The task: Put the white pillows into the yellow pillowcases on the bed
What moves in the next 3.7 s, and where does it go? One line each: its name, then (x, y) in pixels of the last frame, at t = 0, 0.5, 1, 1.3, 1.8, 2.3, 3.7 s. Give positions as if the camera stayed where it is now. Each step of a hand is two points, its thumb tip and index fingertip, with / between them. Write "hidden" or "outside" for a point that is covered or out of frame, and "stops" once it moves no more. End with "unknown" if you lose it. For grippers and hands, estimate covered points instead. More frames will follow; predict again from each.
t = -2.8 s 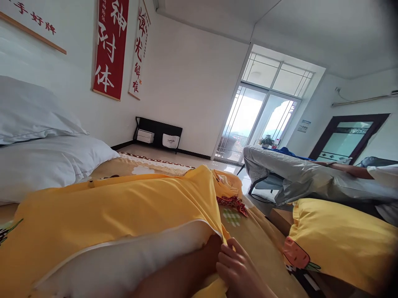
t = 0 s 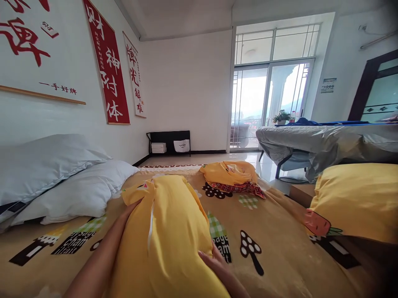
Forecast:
white pillow in yellow pillowcase: (167, 244) (156, 209) (159, 215) (159, 219) (173, 217) (175, 220) (167, 221)

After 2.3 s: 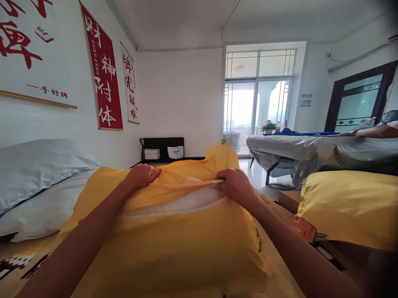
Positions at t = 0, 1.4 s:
white pillow in yellow pillowcase: (168, 232) (159, 233)
left hand: (161, 172)/(152, 182) (160, 201)/(153, 209)
right hand: (219, 185)/(217, 188) (187, 210)/(188, 207)

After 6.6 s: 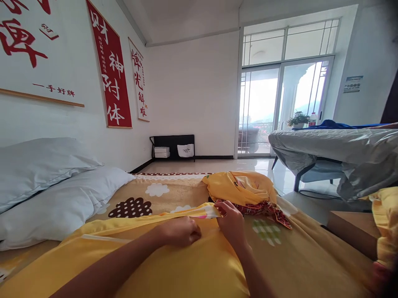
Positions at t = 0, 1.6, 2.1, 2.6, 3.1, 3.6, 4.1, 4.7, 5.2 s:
white pillow in yellow pillowcase: (143, 261) (147, 244) (148, 242) (148, 242) (147, 246) stops

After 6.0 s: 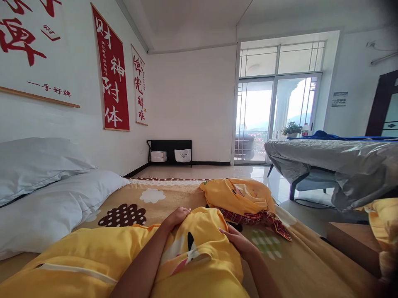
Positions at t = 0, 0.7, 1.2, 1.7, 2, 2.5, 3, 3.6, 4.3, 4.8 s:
left hand: (196, 209)/(192, 219) (199, 232)/(206, 215) (197, 215)/(195, 220) (194, 218)/(191, 225) (191, 217)/(188, 220) (192, 218)/(190, 220) (188, 219)/(186, 221) (184, 213)/(185, 214) (211, 236)/(212, 226) (209, 231)/(207, 232)
right hand: (219, 229)/(217, 232) (217, 217)/(214, 205) (220, 229)/(215, 232) (217, 226)/(215, 228) (216, 219)/(215, 217) (210, 219)/(208, 217) (220, 212)/(214, 212) (212, 237)/(211, 232) (221, 236)/(214, 232) (219, 237)/(210, 231)

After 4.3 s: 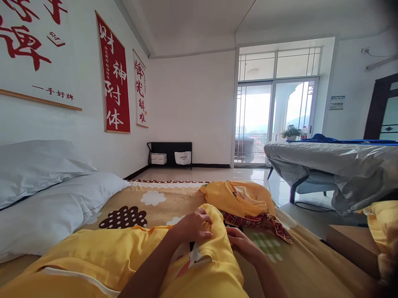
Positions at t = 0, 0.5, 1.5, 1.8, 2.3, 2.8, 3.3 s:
left hand: (211, 238)/(212, 228) (209, 233)/(208, 234) (205, 237)/(200, 232) (203, 235)/(200, 236) (202, 229)/(198, 232) (203, 232)/(197, 234) (201, 243)/(199, 244)
right hand: (222, 238)/(215, 234) (220, 239)/(211, 234) (220, 247)/(213, 243) (221, 246)/(214, 243) unknown

